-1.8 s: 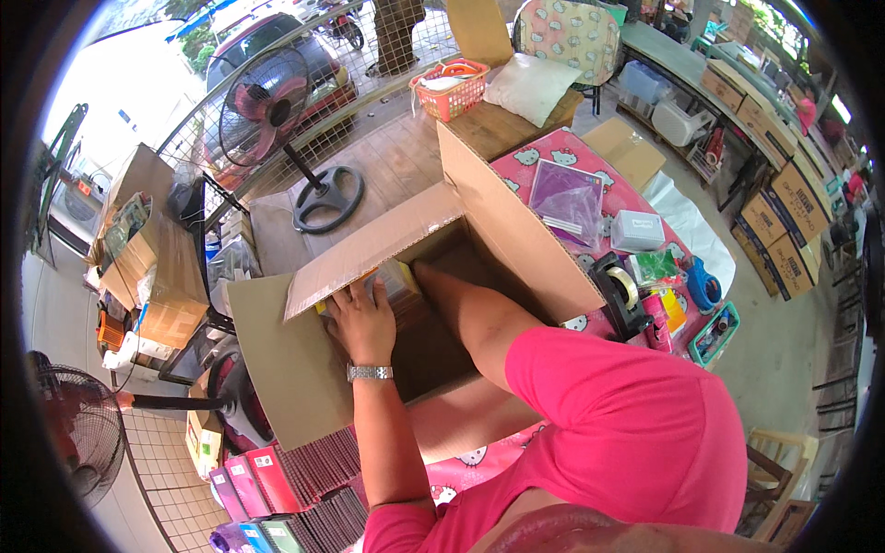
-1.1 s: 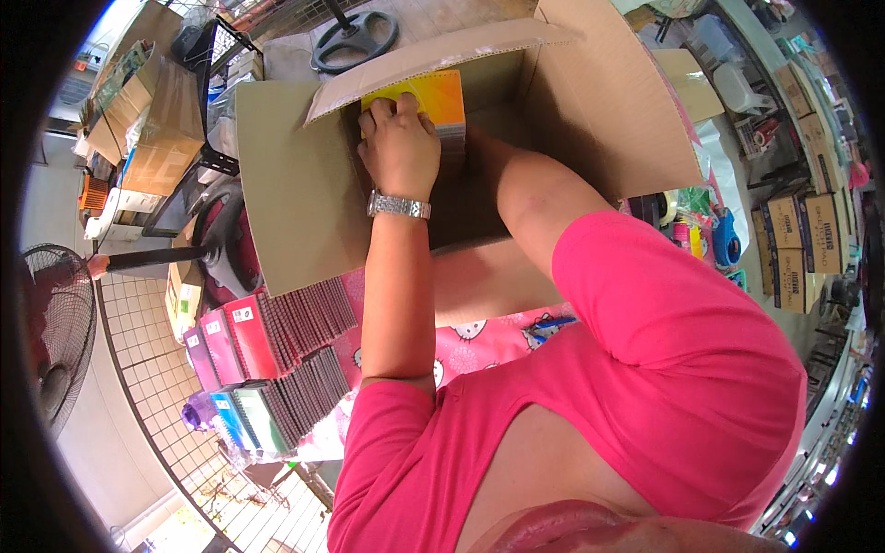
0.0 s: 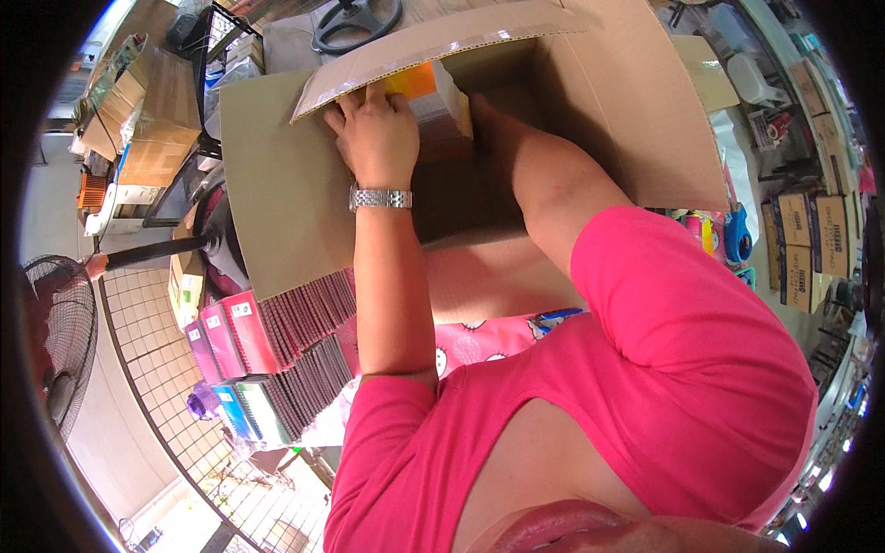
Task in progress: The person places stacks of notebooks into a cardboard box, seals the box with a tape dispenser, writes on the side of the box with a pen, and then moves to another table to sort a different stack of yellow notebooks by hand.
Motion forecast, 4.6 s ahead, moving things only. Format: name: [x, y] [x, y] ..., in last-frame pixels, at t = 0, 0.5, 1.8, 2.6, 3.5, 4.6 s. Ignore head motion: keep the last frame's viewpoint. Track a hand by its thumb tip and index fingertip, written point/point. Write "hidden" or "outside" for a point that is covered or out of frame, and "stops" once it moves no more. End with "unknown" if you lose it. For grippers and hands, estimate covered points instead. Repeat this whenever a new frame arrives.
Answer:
stack of yellow unbound notebooks: [429, 105] [432, 101] [512, 418] [536, 425] [474, 430] [492, 425]
right hand: [444, 98]/[433, 106] [443, 97]/[431, 105] [502, 143]/[444, 185] [544, 337]/[523, 337] [471, 387]/[479, 401] [514, 397]/[517, 397]

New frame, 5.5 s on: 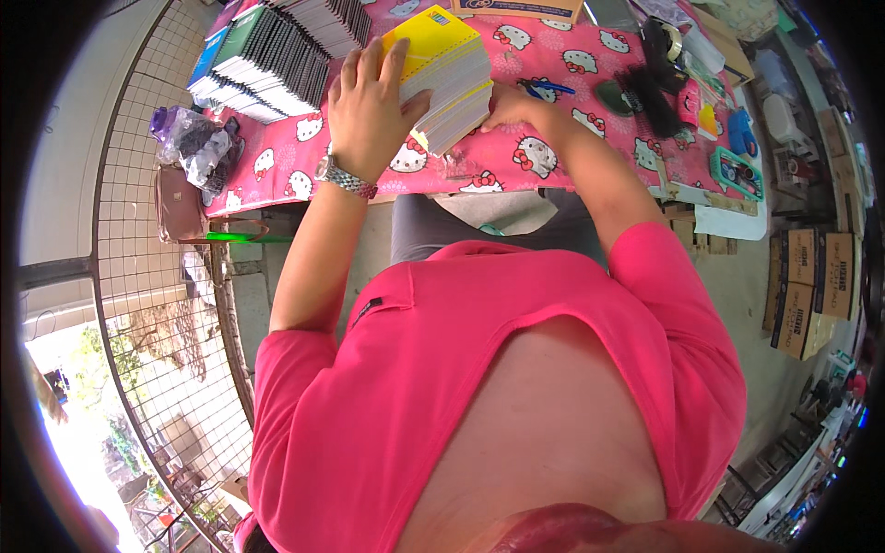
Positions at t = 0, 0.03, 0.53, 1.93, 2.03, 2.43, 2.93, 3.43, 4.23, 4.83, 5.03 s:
yellow pocket notebook: hidden hidden hidden [452, 3] outside [435, 7] [428, 4] [425, 12] [408, 9] [439, 17] [439, 14]
black spiral coil: hidden hidden hidden [647, 90] [650, 91] [586, 11] [551, 5] [537, 20] [558, 27] [575, 33] [537, 23]
dark green rubber pad: [613, 97] [613, 97] [613, 97] [613, 97] [613, 97] [613, 97] [613, 97] [613, 97] [604, 107] outside outside
left hand: [426, 92]/[406, 43] [425, 93]/[406, 45] [413, 93]/[407, 46] [440, 19]/[452, 1] [457, 17]/[456, 0] [476, 14]/[465, 1] [477, 15]/[465, 4] [495, 21]/[494, 3] [491, 28]/[489, 7] [479, 39]/[451, 14] [481, 32]/[448, 8]
right hand: [487, 131]/[474, 83] [484, 133]/[473, 85] [479, 140]/[461, 93] [647, 96]/[648, 86] [650, 91]/[651, 80] [562, 4]/outside [531, 12]/outside [525, 12]/outside [595, 114]/[608, 100] outside outside

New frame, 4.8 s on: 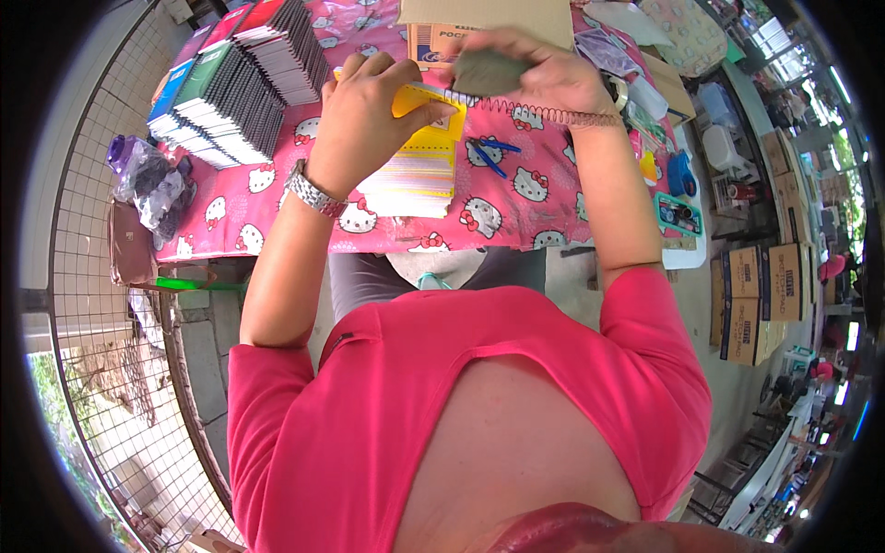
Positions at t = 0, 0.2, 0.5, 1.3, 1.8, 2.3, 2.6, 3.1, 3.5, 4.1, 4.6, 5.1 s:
yellow pocket notebook: [412, 108] [419, 106] [424, 106] [414, 105] [408, 87] [409, 88] [423, 83] [406, 63] [272, 215] stops
yellow pocket notebook: hidden hidden hidden hidden [388, 131] [388, 131] [388, 131] [388, 131] [388, 131] [396, 126] [400, 111] [390, 114]
black spiral coil: [532, 112] [498, 102] [486, 97] [441, 81] [425, 54] [413, 57] [428, 56] [413, 45] hidden hidden hidden hidden
black spiral coil: hidden hidden hidden hidden hidden hidden hidden hidden hidden [576, 142] [494, 94] [490, 107]
dark green rubber pad: [487, 72] [506, 63] [467, 72] [435, 57] [464, 193] stops
blue-handled cutting pliers: [489, 152] [489, 152] [489, 152] [489, 152] [482, 154] [536, 116] [377, 110] [387, 141] [521, 190] stops
left hand: [439, 113]/[415, 84] [442, 106]/[413, 78] [444, 106]/[413, 76] [393, 88]/[379, 76] [365, 74]/[359, 68] [366, 84]/[359, 77] [368, 91]/[368, 79] [337, 113]/[332, 98] [261, 228]/[249, 230] [409, 156]/[425, 137] [439, 98]/[436, 83] [450, 108]/[449, 86]
right hand: [531, 74]/[476, 35] [524, 72]/[463, 38] [516, 78]/[457, 31] [470, 56]/[417, 32] [480, 159]/[490, 151] [545, 122]/[536, 118] [417, 147]/[428, 96] [432, 159]/[428, 126] [528, 177]/[538, 166] [578, 126]/[569, 118] [491, 96]/[479, 78] [490, 91]/[467, 66]

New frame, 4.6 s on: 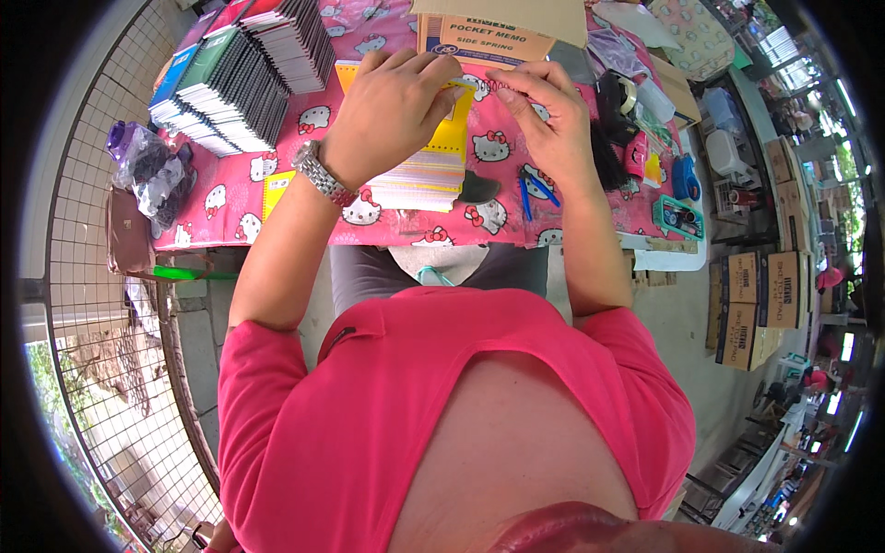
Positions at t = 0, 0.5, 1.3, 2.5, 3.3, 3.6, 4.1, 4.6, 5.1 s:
yellow pocket notebook: [415, 102] [405, 104] [413, 104] [416, 110] [424, 79] [425, 79] [432, 76] [262, 147] [265, 165]
black spiral coil: [509, 90] [505, 103] [508, 118] [462, 80] [439, 47] [440, 48] [449, 51] hidden hidden
dark green rubber pad: [478, 187] [478, 187] [524, 63] [463, 49] [488, 145] stops
blue-handled cutting pliers: [534, 189] [534, 189] [534, 189] [534, 189] [532, 200] [542, 165] [382, 122] [531, 153] [499, 203]
left hand: [453, 91]/[451, 76] [464, 102]/[464, 79] [446, 106]/[421, 77] [424, 93]/[402, 59] [392, 72]/[375, 54] [387, 72]/[379, 56] [375, 86]/[379, 71] [251, 123]/[253, 120] [354, 114]/[353, 92]
right hand: [506, 91]/[495, 73] [506, 86]/[482, 60] [556, 71]/[497, 55] [500, 40]/[446, 32] [524, 214]/[545, 187] [537, 177]/[547, 143] [419, 166]/[415, 101] [518, 175]/[533, 143] [585, 160]/[591, 155]

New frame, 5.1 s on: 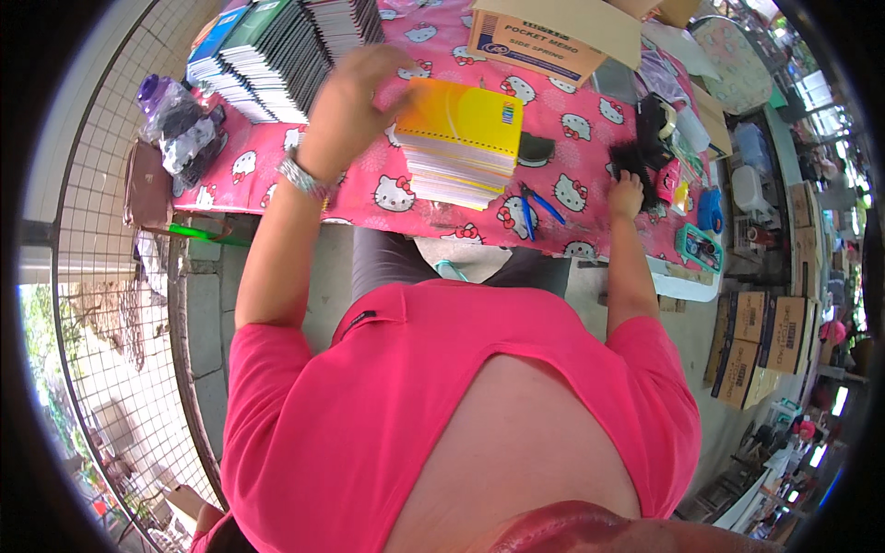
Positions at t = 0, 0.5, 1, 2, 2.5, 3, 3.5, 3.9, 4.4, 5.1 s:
yellow pocket notebook: [302, 140] [302, 159] [302, 179] stops
yellow pocket notebook: [462, 115] [478, 119] [481, 95] [452, 81] [475, 103] [478, 92] [480, 95] [499, 93] [479, 101] [485, 101]
black spiral coil: [625, 166] [622, 119] [572, 102] [561, 127] [571, 122] [571, 122] [576, 126] [594, 124] [586, 119] [577, 105]
dark green rubber pad: [535, 149] [535, 149] [535, 149] [551, 146] [548, 83] [569, 73] [571, 70] [550, 140] [533, 71] [531, 155]
left hand: [407, 99]/[410, 77] [478, 105]/[495, 97] [519, 92]/[518, 76] [531, 114]/[529, 99] [504, 114]/[492, 77] [509, 114]/[492, 71] [508, 106]/[491, 64] [515, 97]/[508, 71] [495, 96]/[476, 74] [492, 92]/[480, 65]
right hand: [618, 177]/[624, 173] [609, 131]/[606, 110] [551, 104]/[548, 80] [520, 155]/[528, 130] [591, 94]/[540, 55] [592, 98]/[533, 51] [614, 79]/[539, 44] [538, 142]/[546, 125] [572, 70]/[526, 37] [538, 79]/[532, 66]

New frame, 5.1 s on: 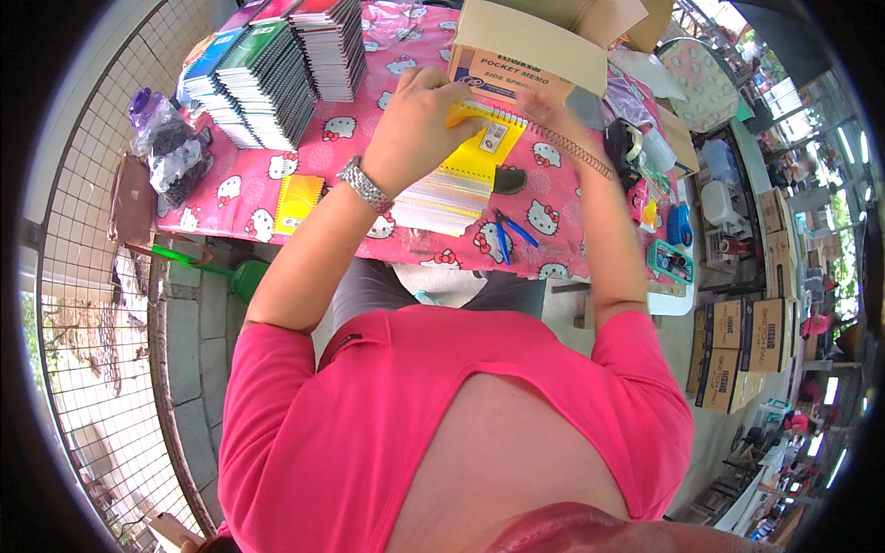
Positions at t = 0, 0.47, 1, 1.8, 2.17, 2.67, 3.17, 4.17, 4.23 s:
yellow pocket notebook: [470, 130] [467, 130] [473, 128] [479, 130] [474, 130] [476, 130] [470, 131] [474, 112] [480, 106]
black spiral coil: [550, 134] [524, 119] [524, 113] [523, 123] [544, 131] [541, 129] [523, 127] [496, 90] [505, 84]
dark green rubber pad: [509, 180] [509, 180] [509, 180] [509, 180] [499, 180] [538, 96] [509, 94] [520, 146] [512, 178]
left hand: [476, 122]/[466, 97] [477, 119]/[465, 98] [479, 115]/[471, 92] [483, 118]/[475, 103] [470, 120]/[468, 93] [469, 121]/[457, 95] [462, 117]/[449, 97] [445, 96]/[439, 87] [446, 90]/[441, 84]
right hand: [516, 112]/[510, 99] [488, 112]/[498, 108] [501, 114]/[497, 100] [506, 116]/[496, 105] [494, 176]/[502, 162] [567, 102]/[513, 78] [534, 87]/[484, 68] [497, 149]/[503, 138] [499, 176]/[509, 160]

